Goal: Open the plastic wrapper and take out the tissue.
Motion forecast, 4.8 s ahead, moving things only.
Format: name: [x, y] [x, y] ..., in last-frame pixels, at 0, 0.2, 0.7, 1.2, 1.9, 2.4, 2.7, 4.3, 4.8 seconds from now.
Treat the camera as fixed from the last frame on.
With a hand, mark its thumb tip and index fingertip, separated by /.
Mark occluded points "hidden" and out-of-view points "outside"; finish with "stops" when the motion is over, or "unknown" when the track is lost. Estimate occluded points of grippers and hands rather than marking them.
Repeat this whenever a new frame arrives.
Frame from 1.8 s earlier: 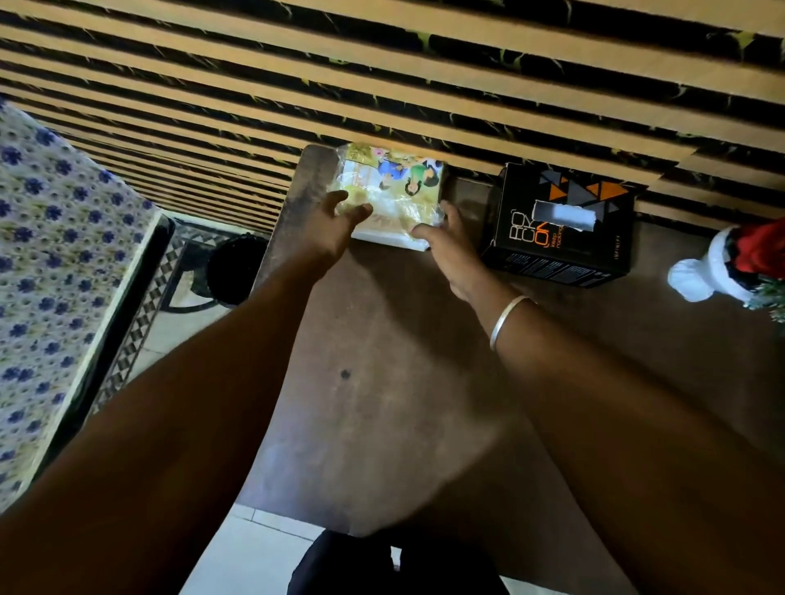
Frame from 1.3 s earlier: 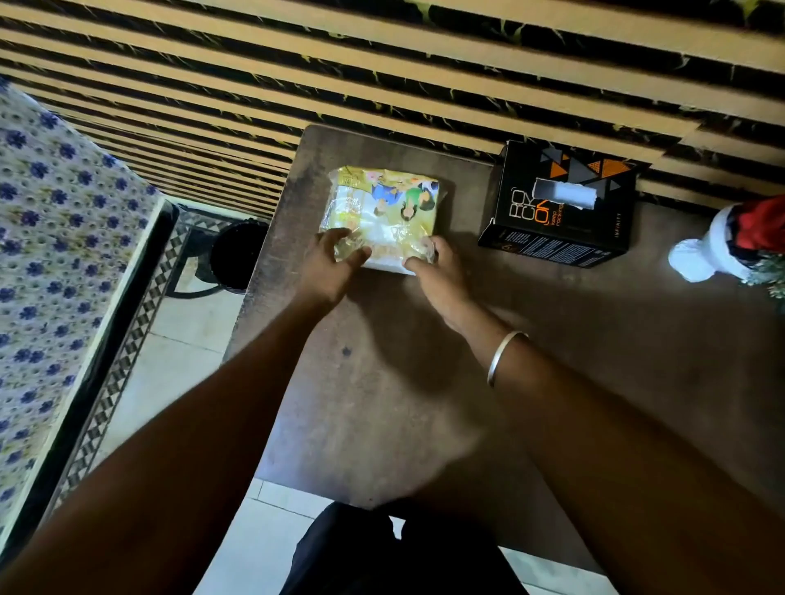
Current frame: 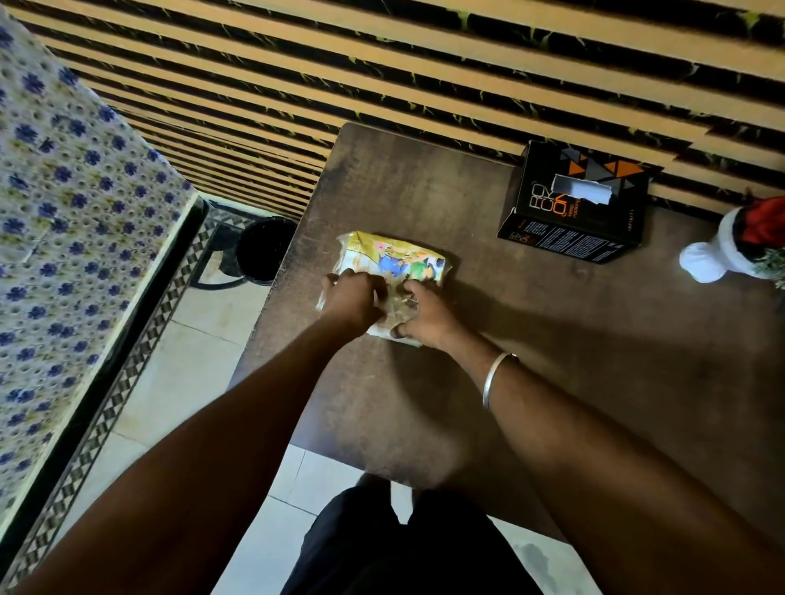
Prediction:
clear and yellow plastic wrapper: [390, 280] [389, 280] [381, 295] [381, 292] [375, 292] [369, 290] [367, 286] [409, 248] [402, 240]
stack of white tissues with orange border: [388, 285] [387, 285] [378, 292] [377, 293] [375, 297] [369, 293] [365, 291] [354, 294] [305, 328]
left hand: [383, 312]/[384, 298] [373, 327]/[380, 319] [326, 366]/[349, 359] [355, 372]/[350, 354] [342, 349]/[355, 349] [376, 318]/[370, 319] [390, 304]/[380, 297] [359, 314]/[355, 296] [299, 347]/[302, 322]
right hand: [389, 336]/[401, 292] [388, 340]/[393, 283] [380, 361]/[379, 326] [371, 371]/[376, 363] [363, 332]/[377, 323] [399, 276]/[417, 251] [403, 282]/[416, 254] [459, 244]/[464, 236] unknown

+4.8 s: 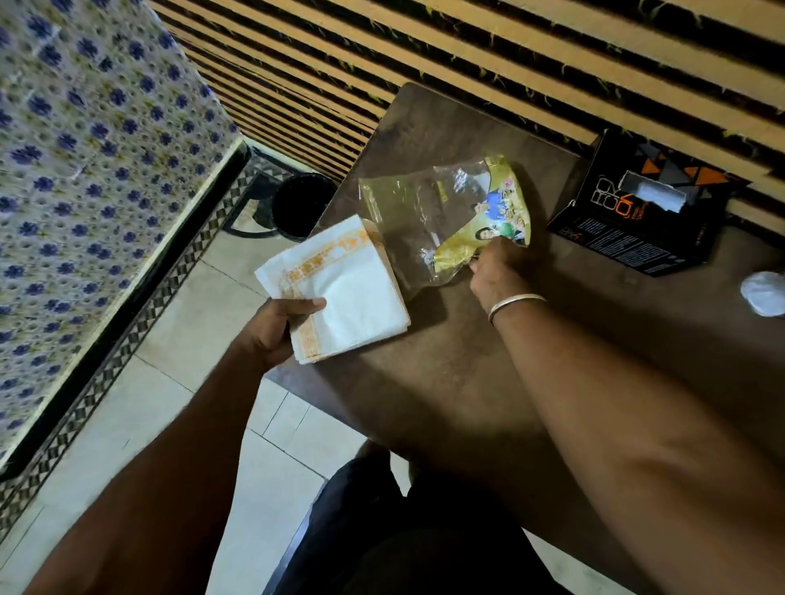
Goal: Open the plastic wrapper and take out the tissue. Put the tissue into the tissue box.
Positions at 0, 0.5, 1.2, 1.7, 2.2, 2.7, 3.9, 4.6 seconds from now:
clear and yellow plastic wrapper: [444, 216] [438, 206] [438, 204] [422, 209] [411, 210] stops
stack of white tissues with orange border: [335, 288] [362, 324] [344, 352] [366, 338] stops
black tissue box with orange triangles: [642, 202] [642, 202] [642, 202] [642, 202] [642, 202] [647, 204] [600, 330] [599, 330]
left hand: [325, 307]/[332, 282] [348, 336]/[357, 311] [339, 341]/[341, 317] [354, 282]/[311, 249] [496, 243]/[484, 208] [640, 207]/[615, 182] [535, 300]/[534, 299] [519, 340]/[531, 297]

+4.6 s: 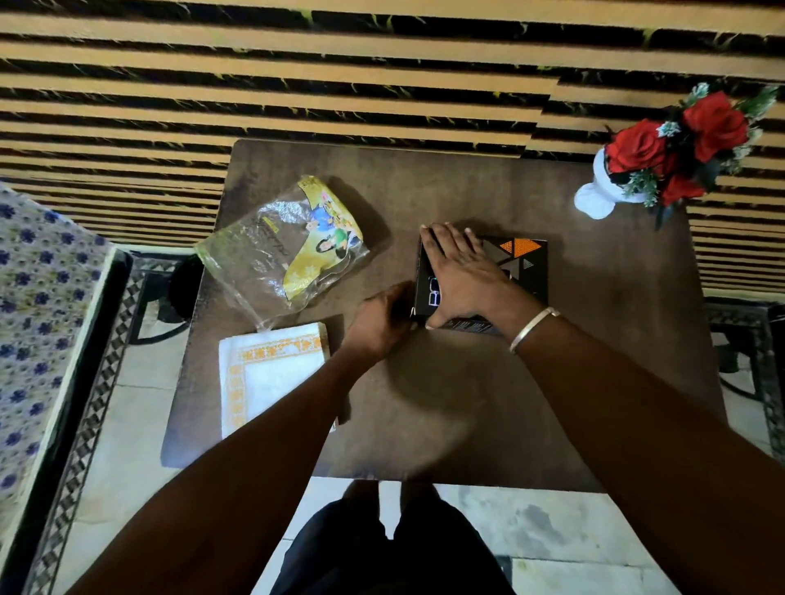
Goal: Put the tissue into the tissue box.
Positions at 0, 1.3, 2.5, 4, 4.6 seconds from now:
stack of white tissues with orange border: [273, 378] [273, 378] [273, 378] [311, 383] [325, 363]
black tissue box with orange triangles: [481, 283] [502, 280] [502, 285] stops
left hand: [416, 321]/[412, 280] [391, 326]/[415, 331] [445, 342]/[408, 298] [305, 390]/[301, 374] [310, 380]/[320, 357]
right hand: [426, 329]/[425, 225] [420, 306]/[423, 238] [449, 352]/[424, 245] [443, 347]/[408, 267] [444, 346]/[411, 259]

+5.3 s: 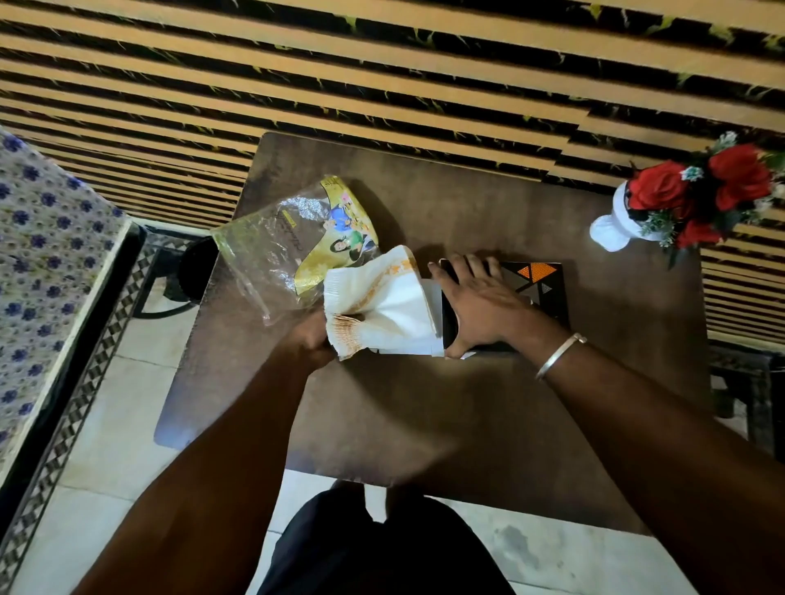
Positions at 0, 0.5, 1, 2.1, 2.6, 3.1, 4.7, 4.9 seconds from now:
stack of white tissues with orange border: [379, 303] [397, 317] [393, 307] [409, 320] [418, 311] [416, 313] hidden hidden
left hand: [353, 315]/[372, 314] [372, 308]/[372, 308] [371, 297]/[379, 306] [405, 320]/[408, 322] [437, 297]/[429, 307] [417, 318]/[408, 312] unknown
right hand: [448, 359]/[433, 264] [447, 361]/[440, 279] [452, 364]/[437, 298] [446, 369]/[439, 291] [442, 367]/[438, 295] [441, 369]/[438, 293] [455, 377]/[428, 278] [442, 375]/[419, 273]

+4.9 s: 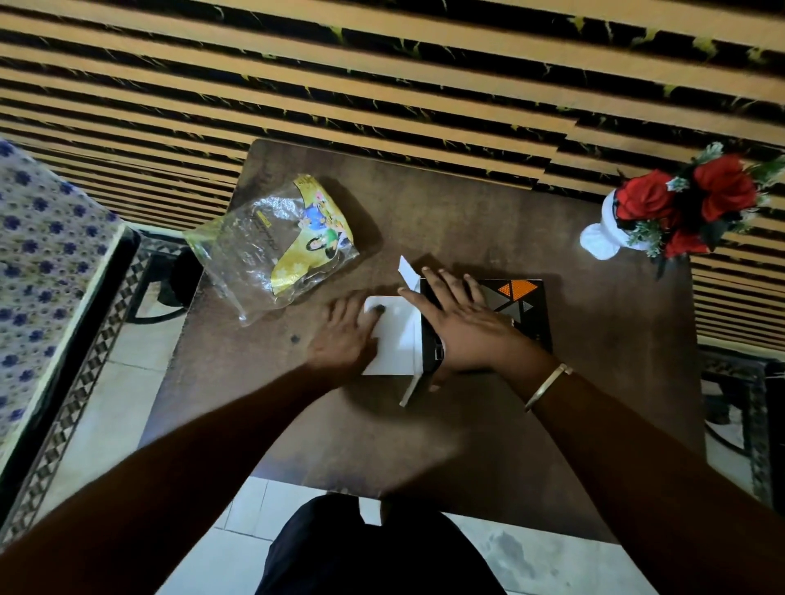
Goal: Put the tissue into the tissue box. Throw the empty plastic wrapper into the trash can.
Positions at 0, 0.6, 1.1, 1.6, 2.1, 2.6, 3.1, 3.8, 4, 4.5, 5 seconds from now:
clear and yellow plastic wrapper: [273, 247] [273, 247] [273, 247] [273, 247] [273, 247] [273, 247] [273, 247] [273, 247] [273, 247] [274, 256] [295, 254]
stack of white tissues with orange border: hidden hidden hidden [476, 323] [484, 325] [483, 253] [476, 186] [478, 176] stops
black tissue box with orange triangles: [486, 325] [483, 325] [479, 326] [470, 325] [472, 327] [468, 262] [462, 210] [465, 205] [477, 201] stops
left hand: [380, 337]/[378, 300] [361, 341]/[359, 328] [407, 317]/[404, 294] [444, 314]/[414, 287] [442, 312]/[395, 290] [436, 250]/[428, 231] [430, 186]/[431, 175] [439, 166]/[424, 157] [387, 179]/[349, 129] [301, 295]/[259, 229] [300, 270]/[296, 264]
right hand: [428, 386]/[405, 282] [411, 359]/[410, 298] [470, 289]/[485, 262] [501, 295]/[542, 277] [529, 298]/[560, 292] [535, 253]/[543, 248] [520, 195]/[517, 186] [519, 182]/[539, 168] [445, 197]/[461, 147] [328, 276]/[319, 207] [311, 269]/[288, 231]

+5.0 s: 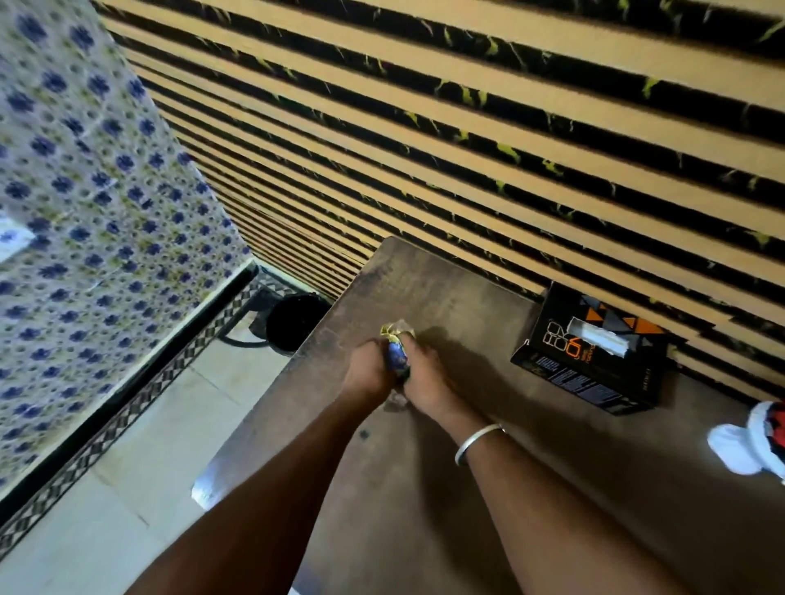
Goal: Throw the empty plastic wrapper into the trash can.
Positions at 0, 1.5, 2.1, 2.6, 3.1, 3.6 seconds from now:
clear and yellow plastic wrapper: [396, 357] [96, 267] [230, 242] [278, 296] [291, 309] [286, 305]
left hand: [395, 372]/[392, 364] [73, 277]/[100, 264] [221, 247]/[232, 243] [265, 304]/[276, 292] [283, 327]/[294, 319] [278, 310]/[284, 311]
right hand: [406, 376]/[397, 333] [116, 279]/[117, 265] [227, 250]/[237, 253] [283, 309]/[289, 307] [292, 322]/[299, 324] [293, 317]/[294, 319]

